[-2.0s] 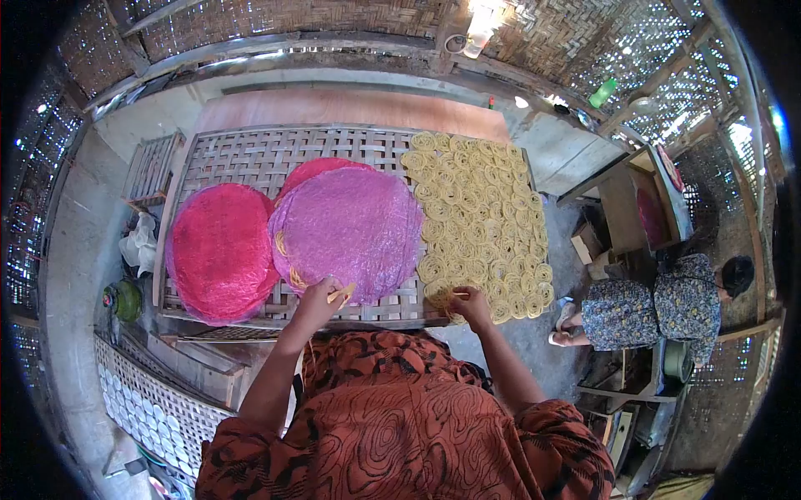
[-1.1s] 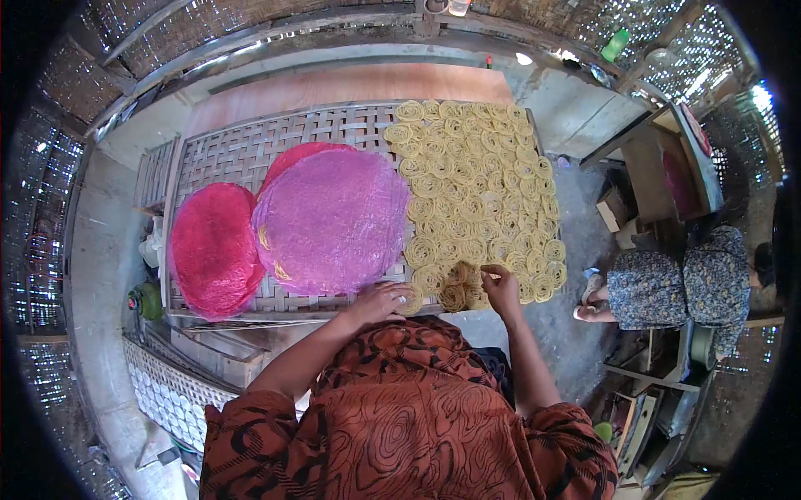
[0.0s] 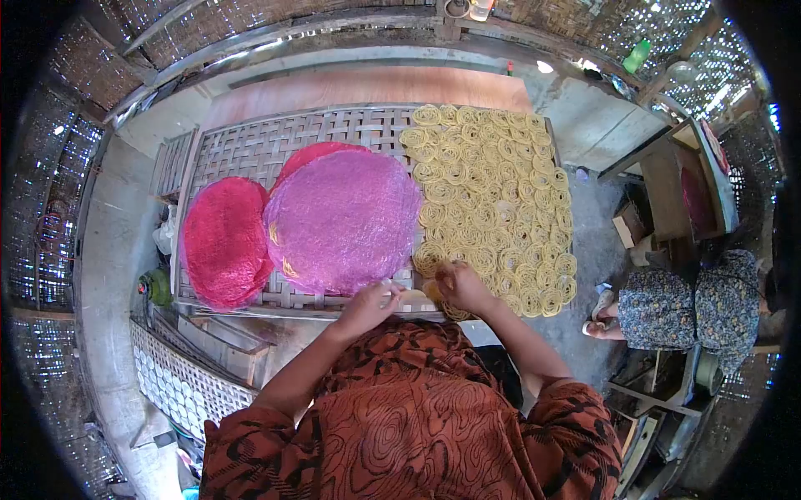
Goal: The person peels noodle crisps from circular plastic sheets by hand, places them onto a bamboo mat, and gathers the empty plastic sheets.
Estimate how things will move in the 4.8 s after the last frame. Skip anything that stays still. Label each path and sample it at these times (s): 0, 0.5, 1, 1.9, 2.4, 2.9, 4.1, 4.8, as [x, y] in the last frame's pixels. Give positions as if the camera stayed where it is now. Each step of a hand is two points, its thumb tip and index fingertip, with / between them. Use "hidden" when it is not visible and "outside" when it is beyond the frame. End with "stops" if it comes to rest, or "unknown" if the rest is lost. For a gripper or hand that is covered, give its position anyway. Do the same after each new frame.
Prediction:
purple round plastic sheet: [343, 222] [343, 222] [343, 222] [295, 186] [227, 236] stops
yellow noodle crisp: [412, 297] [385, 273] [434, 312] [416, 308] stops
yellow noodle crisp: hidden hidden hidden [366, 192] [364, 193] [314, 225] hidden hidden
yellow noodle crisp: hidden hidden hidden [382, 227] [382, 227] hidden [383, 222] [423, 234]
left hand: [401, 303]/[399, 296] [378, 280]/[377, 277] [431, 311]/[432, 299] [255, 230]/[257, 222] [191, 271]/[196, 266] [229, 261]/[226, 246] [279, 264]/[284, 262] [256, 233]/[257, 227]
right hand: [443, 283]/[438, 273] [454, 283]/[454, 277] [472, 276]/[472, 274] [445, 280]/[449, 276] [376, 192]/[383, 195] [332, 227]/[339, 212] [366, 223]/[385, 221] [438, 224]/[430, 224]

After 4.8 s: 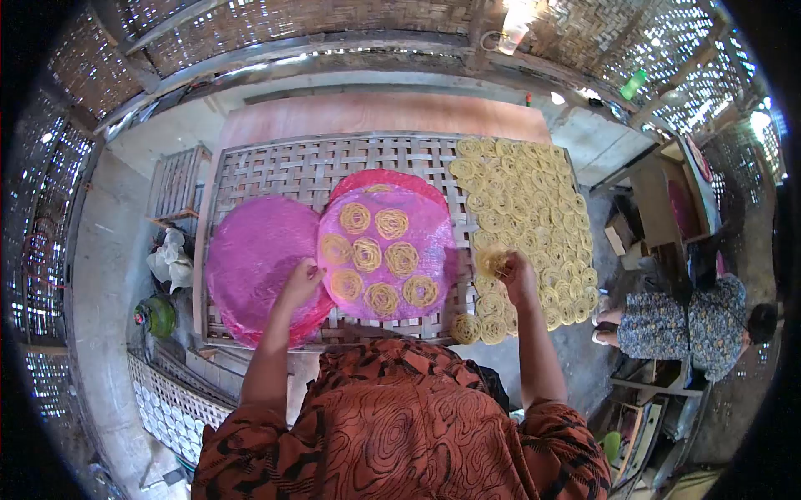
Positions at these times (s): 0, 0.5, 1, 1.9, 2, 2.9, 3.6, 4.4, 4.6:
purple round plastic sheet: [386, 251] [386, 251] [384, 253] [379, 230] [374, 221] stops
yellow noodle crisp: [392, 224] [392, 224] [392, 224] [392, 224] [392, 224] [437, 222] hidden hidden hidden
yellow noodle crisp: [334, 249] [334, 249] [334, 249] [334, 249] [334, 249] [336, 242] [343, 255] [368, 283] [407, 287]
yellow noodle crisp: [492, 262] [466, 307] [461, 306] [461, 306] [461, 306] [461, 306] hidden hidden hidden
yellow noodle crisp: [380, 299] [380, 299] [380, 299] [380, 299] [380, 299] [380, 299] [400, 251] [462, 280] hidden
left hand: [318, 268]/[316, 261] [261, 294]/[240, 278] [242, 311]/[218, 310] [243, 314]/[223, 312] [243, 314]/[224, 311] [329, 246]/[325, 230] [337, 261]/[336, 252] [362, 274]/[362, 271] [398, 275]/[403, 274]
right hand: [509, 254]/[501, 254] [479, 297]/[478, 292] [438, 225]/[446, 227] [400, 169]/[400, 167] [393, 150]/[394, 144] [442, 210]/[442, 201] [421, 250]/[419, 236] [474, 267]/[476, 254] [445, 278]/[448, 263]

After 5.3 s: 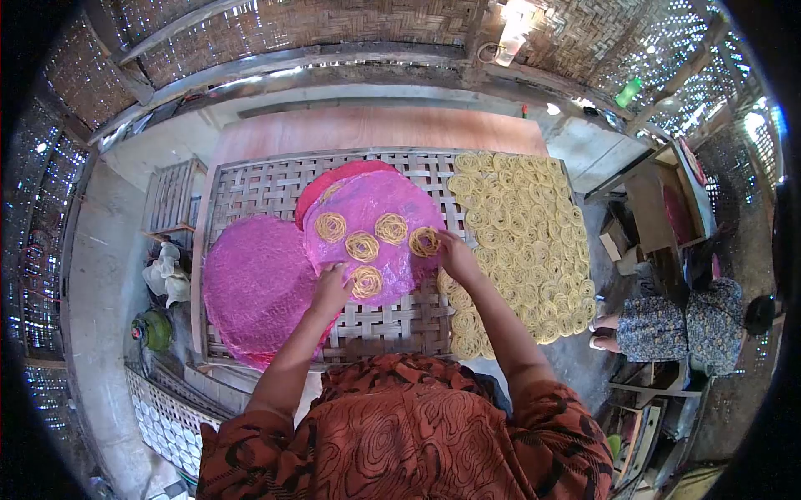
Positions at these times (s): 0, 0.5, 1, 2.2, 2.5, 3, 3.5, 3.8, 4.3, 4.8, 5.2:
purple round plastic sheet: [374, 237] [374, 237] [374, 237] [374, 237] [374, 237] [374, 237] [374, 237] [374, 237] [374, 237] [391, 251] [382, 253]
yellow noodle crisp: [330, 226] [330, 226] [330, 226] [330, 226] [330, 226] [330, 226] [330, 226] [330, 226] [334, 225] [350, 244] [302, 272]
yellow noodle crisp: [362, 246] [362, 246] [362, 246] [365, 247] [366, 248] [403, 312] [421, 345] [421, 350] stops
yellow noodle crisp: [392, 229] [392, 229] [392, 229] [386, 233] [421, 309] [445, 346] stops
yellow noodle crisp: [364, 282] [368, 282] [392, 290] hidden hidden hidden hidden hidden hidden hidden hidden
yellow noodle crisp: [424, 242] [429, 246] [450, 276] hidden hidden hidden hidden hidden hidden hidden hidden
left hand: [352, 279]/[347, 264] [365, 281]/[357, 266] [393, 282]/[394, 279] [359, 245]/[353, 231] [361, 248]/[357, 238] [403, 316]/[399, 310] [413, 358]/[415, 350] [415, 363]/[417, 354] [341, 236]/[336, 225] [337, 237]/[338, 234] [284, 258]/[288, 253]
right hand: [441, 246]/[435, 233] [440, 240]/[442, 237] [454, 270]/[451, 260] [392, 231]/[392, 222] [431, 296]/[429, 291] [465, 344]/[460, 328] [474, 331]/[473, 318] [471, 329]/[470, 318] [471, 327]/[467, 321] [440, 344]/[438, 339] [421, 347]/[423, 337]

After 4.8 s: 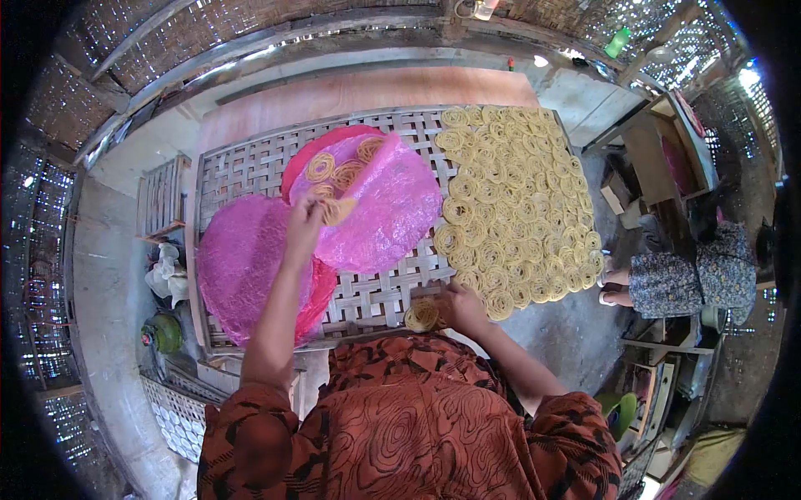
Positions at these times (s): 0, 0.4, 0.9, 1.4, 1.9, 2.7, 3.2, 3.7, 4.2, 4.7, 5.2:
purple round plastic sheet: [379, 212] [368, 214] [368, 214] [368, 214] [368, 214] [368, 214] [368, 214] [368, 214] [364, 206] [323, 188] [253, 254]
yellow noodle crisp: [335, 210] [287, 245] [355, 303] [355, 304] [355, 304] [364, 301] [362, 303] [393, 323] stops
yellow noodle crisp: [422, 315] [418, 317] [413, 319] [428, 317] [397, 303] [416, 316] stops
left hand: [321, 204]/[323, 202] [267, 233]/[271, 228] [355, 287]/[356, 280] [413, 319]/[417, 304] [397, 301]/[396, 287] [364, 296]/[363, 284] [359, 300]/[355, 295] [385, 315]/[380, 311] [393, 262]/[389, 246] [291, 239]/[289, 219] [228, 314]/[230, 313]
right hand: [443, 307]/[440, 303] [423, 312]/[424, 301] [422, 316]/[418, 297] [452, 314]/[448, 294] [456, 312]/[454, 298] [473, 295]/[476, 284] [472, 289]/[475, 281] [469, 291]/[471, 283] [463, 294]/[466, 287] [442, 267]/[443, 262] [397, 232]/[395, 225]

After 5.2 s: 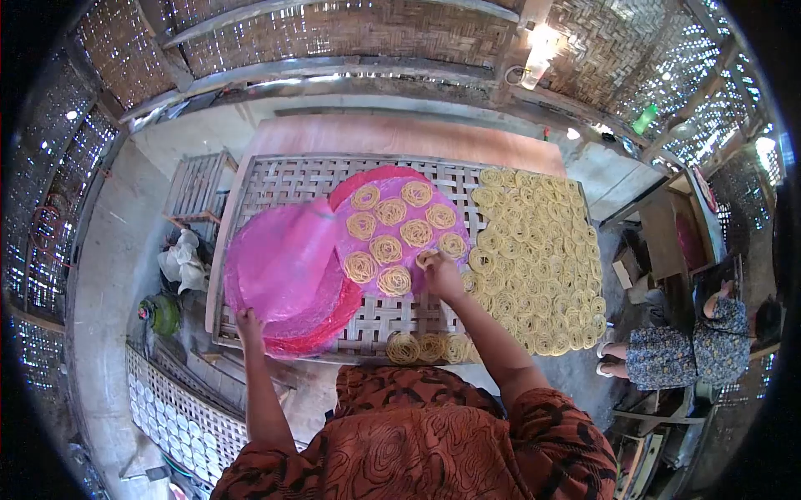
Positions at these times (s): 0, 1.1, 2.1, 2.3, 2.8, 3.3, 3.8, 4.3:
yellow noodle crisp: [427, 260] [457, 324] [457, 324] [457, 324] hidden hidden hidden hidden
yellow noodle crisp: [452, 245] [449, 244] [459, 300] hidden hidden hidden hidden hidden
yellow noodle crisp: [394, 281] [397, 281] [432, 284] [449, 298] [430, 320] [428, 323] hidden hidden
yellow noodle crisp: [386, 249] [386, 249] [386, 249] [386, 249] [386, 249] [377, 247] [406, 320] [408, 325]
left hand: [249, 308]/[250, 308] [393, 275]/[398, 262] [424, 292]/[425, 285] [433, 307]/[438, 295] [346, 278]/[345, 265] [356, 273]/[354, 260] [331, 268]/[330, 263] [398, 284]/[399, 271]
right hand: [427, 268]/[426, 261] [446, 252]/[448, 249] [462, 292]/[457, 288] [457, 296]/[455, 284] [440, 312]/[433, 301] [382, 248]/[382, 240] [411, 313]/[405, 306] [434, 288]/[435, 282]

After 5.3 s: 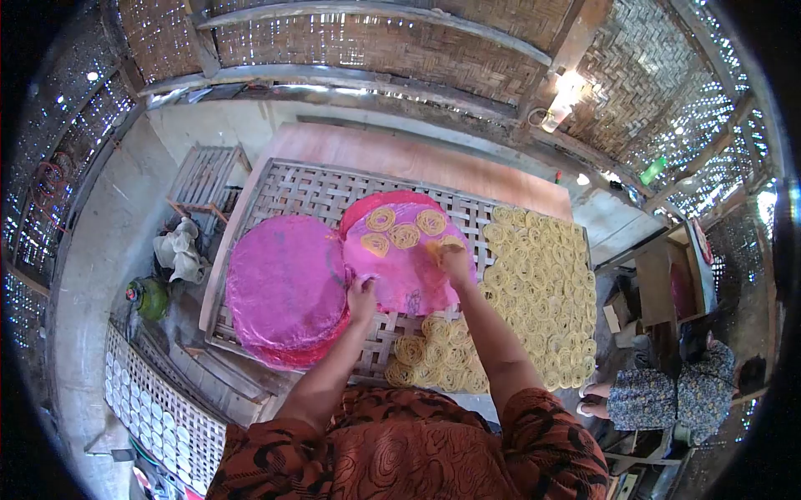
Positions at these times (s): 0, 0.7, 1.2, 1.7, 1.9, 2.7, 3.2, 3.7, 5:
purple round plastic sheet: [408, 259] [407, 258] [412, 255] [412, 260] [416, 257] [408, 265] [413, 262] [414, 263] [412, 275]
yellow noodle crisp: [436, 251] [487, 209] [489, 202] [489, 202] [489, 202] hidden hidden hidden hidden
yellow noodle crisp: [374, 245] [374, 245] [374, 245] [387, 242] [379, 239] [466, 204] [472, 200] stops
yellow noodle crisp: [380, 219] [380, 219] [380, 219] [380, 219] [380, 219] [380, 219] [460, 209] [479, 208] hidden
yellow noodle crisp: [431, 221] [431, 221] [431, 221] [431, 221] [431, 221] [431, 221] [431, 221] [431, 221] [452, 238]
left hand: [372, 279]/[370, 276] [350, 256]/[350, 254] [364, 245]/[365, 239] [352, 261]/[352, 259] [357, 260]/[359, 256] [355, 236]/[348, 233] [360, 231]/[361, 227] [391, 232]/[391, 231] [383, 235]/[391, 239]
right hand: [441, 249]/[439, 250] [486, 213]/[493, 204] [435, 214]/[428, 213] [400, 235]/[395, 223] [389, 242]/[378, 229] [463, 205]/[479, 190] [472, 207]/[468, 208] [466, 221]/[468, 213] [475, 231]/[471, 229]

